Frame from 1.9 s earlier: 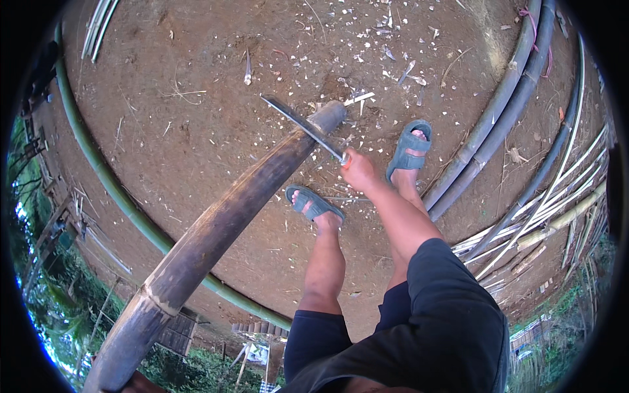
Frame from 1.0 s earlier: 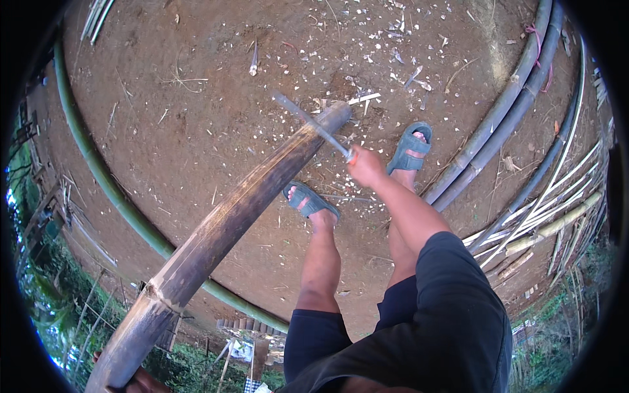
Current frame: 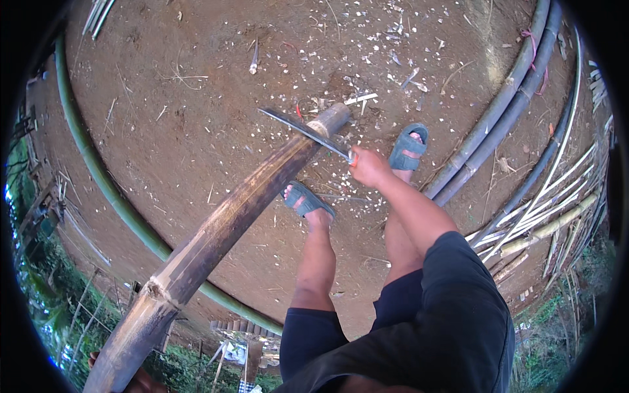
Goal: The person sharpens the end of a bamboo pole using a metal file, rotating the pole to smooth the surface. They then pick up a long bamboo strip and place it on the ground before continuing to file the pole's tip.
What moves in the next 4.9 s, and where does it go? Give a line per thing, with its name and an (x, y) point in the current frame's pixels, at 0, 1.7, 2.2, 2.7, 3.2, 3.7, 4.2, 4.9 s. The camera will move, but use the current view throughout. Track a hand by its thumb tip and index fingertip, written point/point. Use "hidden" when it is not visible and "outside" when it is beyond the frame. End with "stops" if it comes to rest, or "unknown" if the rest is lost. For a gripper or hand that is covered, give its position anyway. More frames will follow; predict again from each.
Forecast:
dark brown bamboo pole: (214, 236) (94, 376) hidden hidden hidden hidden hidden outside
machete with orange handle: (316, 138) (453, 212) (437, 261) (424, 332) outside hidden outside outside
right hand: (354, 167)/(356, 157) (442, 277)/(455, 266) (418, 299)/(425, 289) (401, 341)/(407, 340) (398, 388)/(405, 385) outside outside outside

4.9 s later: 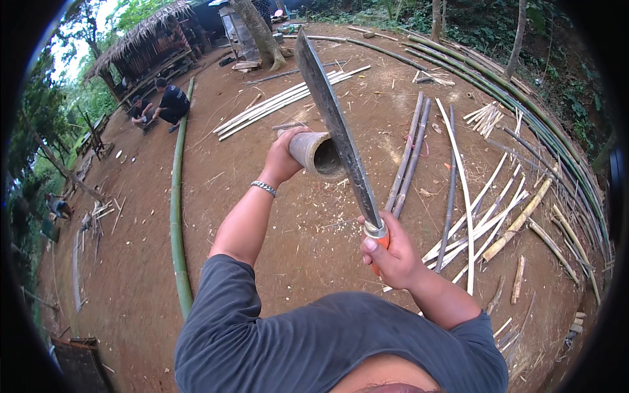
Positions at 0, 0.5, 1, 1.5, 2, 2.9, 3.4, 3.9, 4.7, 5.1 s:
dark brown bamboo pole: (311, 151) (331, 158) (324, 158) (325, 158) (328, 145) (310, 146) (308, 120) (301, 117) (284, 111) (292, 163)
machete with orange handle: (344, 142) (364, 153) (357, 162) (353, 159) (362, 145) (331, 146) (336, 109) (378, 132) (305, 88) (294, 169)
left hand: (313, 155)/(308, 131) (332, 162)/(328, 135) (327, 166)/(322, 135) (323, 162)/(320, 134) (323, 150)/(319, 125) (309, 155)/(305, 134) (304, 143)/(285, 111) (410, 80)/(401, 10) outside (325, 176)/(286, 139)
right hand: (364, 242)/(362, 226) (387, 244)/(387, 228) (378, 245)/(381, 226) (368, 244)/(378, 227) (381, 231)/(387, 217) (379, 222)/(382, 206) (388, 191)/(390, 179) (391, 166)/(395, 157) (366, 156)/(371, 146) (364, 221)/(364, 207)

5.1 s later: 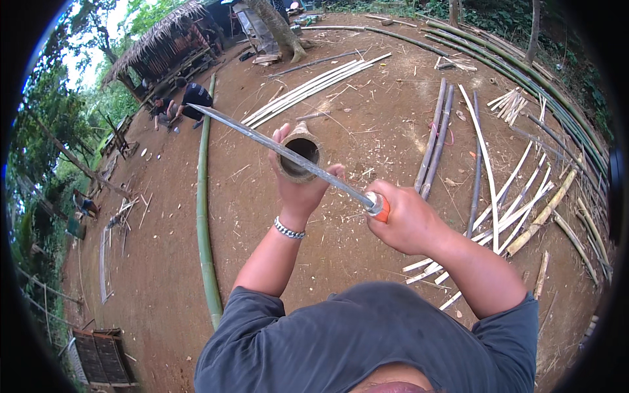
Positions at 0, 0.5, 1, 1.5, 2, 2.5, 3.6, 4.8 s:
dark brown bamboo pole: (299, 155) (315, 146) (322, 138) (327, 139) (332, 141) (323, 132) (312, 126) (324, 102)
machete with orange handle: (300, 161) (319, 146) (324, 126) (330, 132) (334, 141) (332, 128) (376, 121) (360, 84)
left hand: (335, 167)/(291, 132) (336, 147)/(309, 125) (341, 138)/(314, 115) (347, 140)/(320, 114) (350, 141)/(324, 116) (324, 152)/(276, 112) (493, 45)/outside (350, 14)/outside
right hand: (373, 213)/(374, 199) (380, 215)/(383, 200) (389, 202)/(393, 190) (395, 201)/(397, 187) (401, 201)/(404, 189) (401, 190)/(401, 178) (402, 157)/(404, 145) (425, 142)/(429, 131)

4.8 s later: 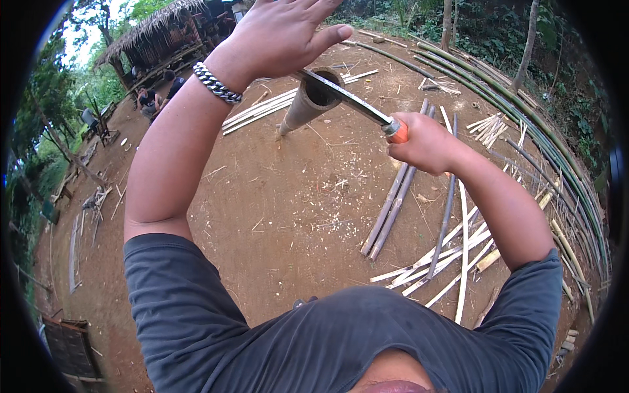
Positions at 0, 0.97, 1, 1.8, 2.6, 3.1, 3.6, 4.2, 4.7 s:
dark brown bamboo pole: (305, 106) (291, 97) (292, 100) (303, 93) (289, 81) (282, 87) (286, 81) (291, 69) (283, 67)
machete with orange handle: (339, 91) (326, 77) (324, 79) (338, 70) (325, 55) (315, 55) (322, 49) (343, 22) (331, 22)
left hand: (339, 27)/outside (381, 10)/outside (373, 8)/outside (287, 53)/(277, 43) outside outside (279, 31)/(286, 16) (276, 14)/(266, 10) (268, 27)/(268, 8)
right hand: (395, 150)/(400, 141) (370, 129)/(377, 122) (370, 130)/(376, 124) (391, 120)/(394, 113) (377, 115)/(381, 109) (363, 107)/(369, 100) (375, 97)/(376, 89) (386, 58)/(385, 48) (378, 67)/(383, 61)

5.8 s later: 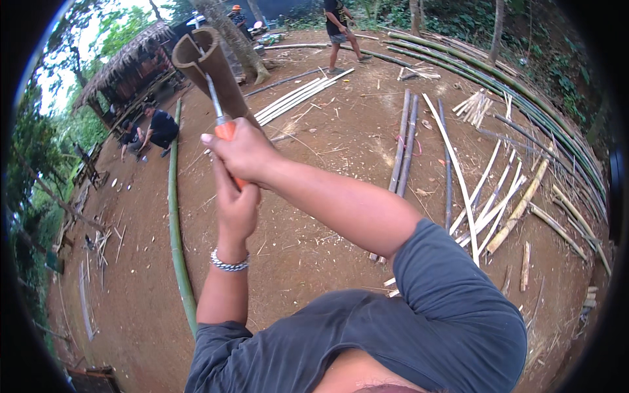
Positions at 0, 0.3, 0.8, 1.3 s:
dark brown bamboo pole: (226, 90) (232, 97) (244, 105) (203, 87)
machete with orange handle: (211, 88) (192, 96) (193, 93) (109, 42)
left hand: (251, 176)/(223, 141) (200, 165)/(190, 154) (182, 155)/(172, 157) (83, 108)/(78, 95)
right hand: (205, 139)/(226, 136) (232, 181)/(241, 153) (427, 350)/(428, 349) (428, 302)/(432, 302)

